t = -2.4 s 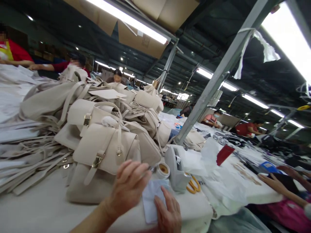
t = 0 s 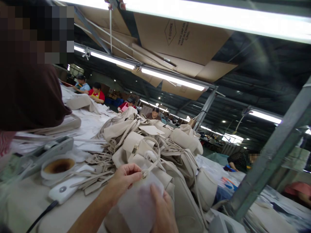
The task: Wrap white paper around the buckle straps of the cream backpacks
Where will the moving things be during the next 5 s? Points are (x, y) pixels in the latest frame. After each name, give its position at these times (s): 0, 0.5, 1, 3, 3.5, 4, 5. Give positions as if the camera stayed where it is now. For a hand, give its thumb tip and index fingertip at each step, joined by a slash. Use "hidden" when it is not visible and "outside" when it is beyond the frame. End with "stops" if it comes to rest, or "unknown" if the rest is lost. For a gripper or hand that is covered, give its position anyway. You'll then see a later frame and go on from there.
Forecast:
cream backpack with gold buckle: (146, 191) (144, 193) (148, 189) (148, 190) (147, 192) (147, 200) (145, 208)
white paper sheet: (140, 204) (143, 188) (144, 189) (153, 183) (146, 191) (153, 181) (149, 183)
left hand: (145, 175)/(141, 177) (140, 177)/(136, 166) (144, 178)/(139, 178) (156, 172)/(154, 173) (154, 170)/(151, 173) (153, 172)/(155, 174) (157, 174)/(152, 174)

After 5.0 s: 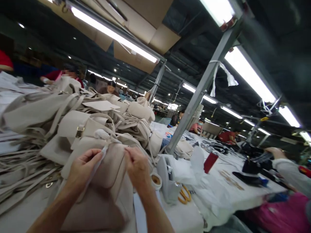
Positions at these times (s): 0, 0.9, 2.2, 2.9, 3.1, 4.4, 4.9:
cream backpack with gold buckle: (97, 189) (98, 187) (95, 180) (96, 176) (97, 175) (122, 150) (104, 103)
white paper sheet: (98, 165) (101, 164) (91, 181) (86, 189) (86, 189) (119, 136) (114, 112)
left hand: (107, 153)/(103, 154) (107, 153)/(104, 155) (99, 160)/(101, 162) (100, 164)/(96, 164) (100, 164)/(97, 164) unknown
right hand: (129, 153)/(125, 152) (180, 185)/(183, 194) (102, 160)/(101, 163) (91, 159)/(94, 153) (92, 165)/(91, 154) (145, 129)/(144, 127) unknown

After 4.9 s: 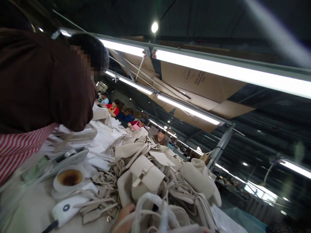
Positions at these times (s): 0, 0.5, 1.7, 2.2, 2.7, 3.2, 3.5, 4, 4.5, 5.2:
cream backpack with gold buckle: (172, 160) (167, 130) (161, 140) stops
white paper sheet: (180, 172) (177, 154) hidden hidden hidden hidden hidden hidden hidden hidden

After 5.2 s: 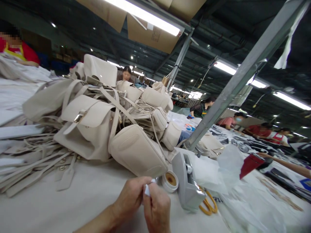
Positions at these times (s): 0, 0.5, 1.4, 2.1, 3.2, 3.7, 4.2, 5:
stack of white paper sheets: (149, 189) (155, 192) (157, 190) (154, 194) hidden hidden (160, 215) (155, 217)
left hand: (149, 188)/(152, 193) (152, 183)/(149, 182) (149, 178)/(148, 188) (145, 175)/(147, 179) (143, 185)/(149, 175) (150, 196)/(151, 185) (152, 205)/(161, 204) (153, 203)/(158, 200)
right hand: (153, 189)/(150, 197) (172, 187)/(169, 184) (183, 182)/(176, 170) (179, 192)/(173, 184) unknown

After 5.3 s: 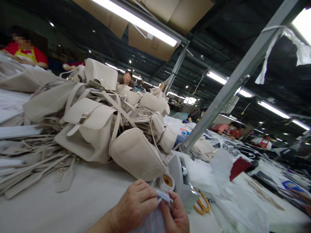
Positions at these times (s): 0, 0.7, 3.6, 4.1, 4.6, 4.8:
cream backpack with gold buckle: (138, 154) (138, 154) (122, 184) (125, 189) (96, 189) (109, 181)
left hand: (157, 206)/(157, 210) (151, 194)/(158, 192) (122, 148)/(128, 138) (137, 130)/(139, 128) (105, 93)/(111, 100) (78, 118)/(89, 112)

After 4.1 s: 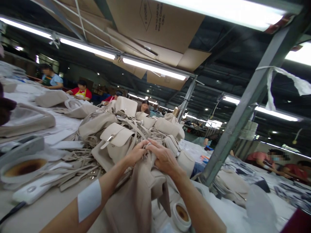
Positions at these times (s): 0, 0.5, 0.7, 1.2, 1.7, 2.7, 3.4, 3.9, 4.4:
cream backpack with gold buckle: (138, 197) (119, 188) (129, 183) (117, 192) (120, 191) (128, 193) (134, 181) (133, 184) (130, 190)
left hand: (150, 149)/(151, 147) (131, 121)/(133, 125) (118, 136)/(122, 133) (122, 160)/(127, 155) (136, 149)/(137, 151) (142, 160)/(141, 161) (140, 144)/(139, 153) (150, 147)/(150, 151) (150, 173)/(156, 177)
right hand: (155, 155)/(145, 150) (142, 125)/(139, 127) (142, 132)/(137, 129) (135, 152)/(132, 140) (145, 155)/(143, 150) (171, 183)/(167, 186) (142, 157)/(143, 160) (143, 163)/(143, 164) (147, 172)/(144, 171)

